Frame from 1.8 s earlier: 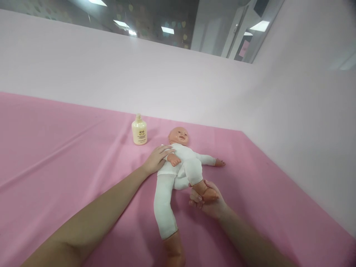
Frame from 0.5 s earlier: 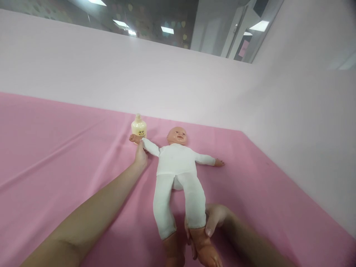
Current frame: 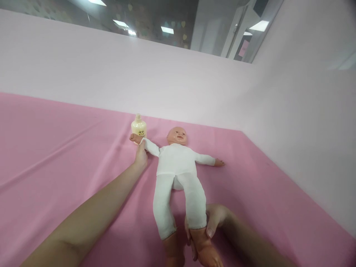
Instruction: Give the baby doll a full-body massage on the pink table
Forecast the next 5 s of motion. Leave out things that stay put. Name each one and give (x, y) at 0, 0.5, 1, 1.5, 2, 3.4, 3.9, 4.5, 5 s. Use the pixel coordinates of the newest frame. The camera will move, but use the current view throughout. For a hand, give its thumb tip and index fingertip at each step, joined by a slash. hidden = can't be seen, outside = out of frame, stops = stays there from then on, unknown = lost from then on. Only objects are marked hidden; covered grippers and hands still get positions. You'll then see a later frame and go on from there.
left hand: (144, 140)/(147, 139) (162, 148)/(162, 143) (170, 161)/(174, 151) (171, 161)/(175, 151) (163, 149)/(162, 143) (150, 141)/(149, 139) (168, 159)/(175, 152) (167, 160)/(176, 152) (167, 155)/(169, 146)
right hand: (212, 236)/(189, 240) (215, 220)/(196, 231) (198, 185)/(196, 198) (199, 184)/(195, 197) (208, 219)/(191, 228) (213, 235)/(186, 234) (200, 183)/(191, 193) (198, 183)/(193, 195) (202, 192)/(187, 205)

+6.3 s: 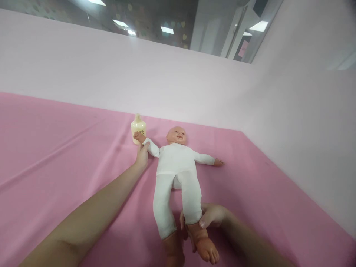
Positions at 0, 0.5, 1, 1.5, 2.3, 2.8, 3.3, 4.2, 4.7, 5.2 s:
left hand: (149, 142)/(149, 140) (165, 153)/(166, 145) (169, 162)/(174, 151) (169, 161)/(174, 151) (156, 144)/(154, 139) (149, 141)/(146, 137) (153, 143)/(150, 140) (169, 160)/(174, 151) (167, 155)/(169, 146) (148, 142)/(149, 140)
right hand: (202, 228)/(186, 228) (198, 202)/(188, 216) (197, 183)/(192, 199) (197, 184)/(190, 198) (205, 219)/(188, 226) (205, 227)/(184, 226) (212, 239)/(186, 231) (203, 187)/(189, 197) (201, 188)/(188, 199) (206, 226)/(188, 229)

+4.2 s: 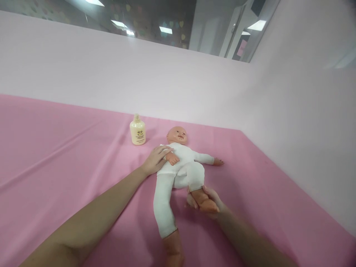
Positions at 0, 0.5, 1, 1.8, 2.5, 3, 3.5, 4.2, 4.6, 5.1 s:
left hand: (169, 159)/(174, 150) (167, 155)/(169, 146) (148, 141)/(149, 140) (143, 140)/(148, 139) (162, 150)/(162, 143) (166, 160)/(171, 151) (166, 159)/(171, 150) (152, 144)/(156, 141) (148, 143)/(153, 141) (149, 143)/(154, 141)
right hand: (203, 185)/(190, 195) (202, 186)/(189, 198) (207, 223)/(188, 226) (205, 233)/(186, 228) (201, 190)/(189, 199) unknown

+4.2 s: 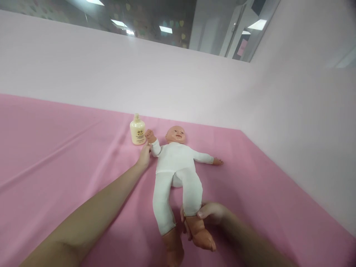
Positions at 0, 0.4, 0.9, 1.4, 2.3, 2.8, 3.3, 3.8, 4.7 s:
left hand: (152, 144)/(155, 141) (148, 142)/(153, 141) (148, 143)/(154, 141) (165, 155)/(169, 149) (167, 159)/(171, 150) (157, 145)/(158, 141) (154, 144)/(152, 143) (155, 145)/(153, 143) (164, 157)/(173, 150)
right hand: (201, 216)/(188, 218) (199, 219)/(186, 219) (202, 217)/(188, 218) (209, 192)/(193, 203) (199, 181)/(190, 192) (205, 197)/(190, 209) (198, 216)/(184, 217) (201, 218)/(186, 217) unknown

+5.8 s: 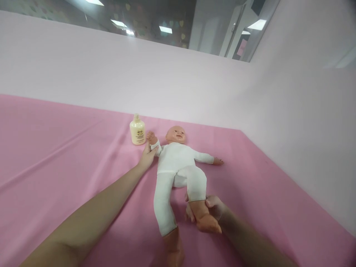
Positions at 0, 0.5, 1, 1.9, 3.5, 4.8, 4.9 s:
left hand: (159, 146)/(157, 139) (150, 141)/(148, 140) (151, 141)/(149, 140) (167, 155)/(172, 149) unknown
right hand: (206, 203)/(188, 204) (207, 224)/(186, 217) (207, 224)/(186, 218) (206, 182)/(193, 188) (201, 224)/(186, 222) (208, 193)/(193, 195) (204, 185)/(194, 191)

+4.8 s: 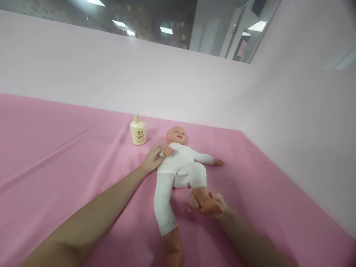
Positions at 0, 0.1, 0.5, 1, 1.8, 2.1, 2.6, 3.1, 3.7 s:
left hand: (166, 155)/(169, 147) (166, 156)/(171, 148) (164, 156)/(171, 148) (166, 155)/(170, 147) (150, 142)/(150, 140) (150, 142)/(150, 140) (151, 142)/(150, 141) (168, 160)/(174, 151) (166, 160)/(176, 154)
right hand: (208, 196)/(192, 198) (204, 188)/(194, 194) (200, 184)/(194, 188) (201, 184)/(195, 190) (200, 233)/(184, 224) (200, 233)/(183, 225) (203, 233)/(185, 225) (203, 196)/(188, 196) (199, 181)/(196, 185)

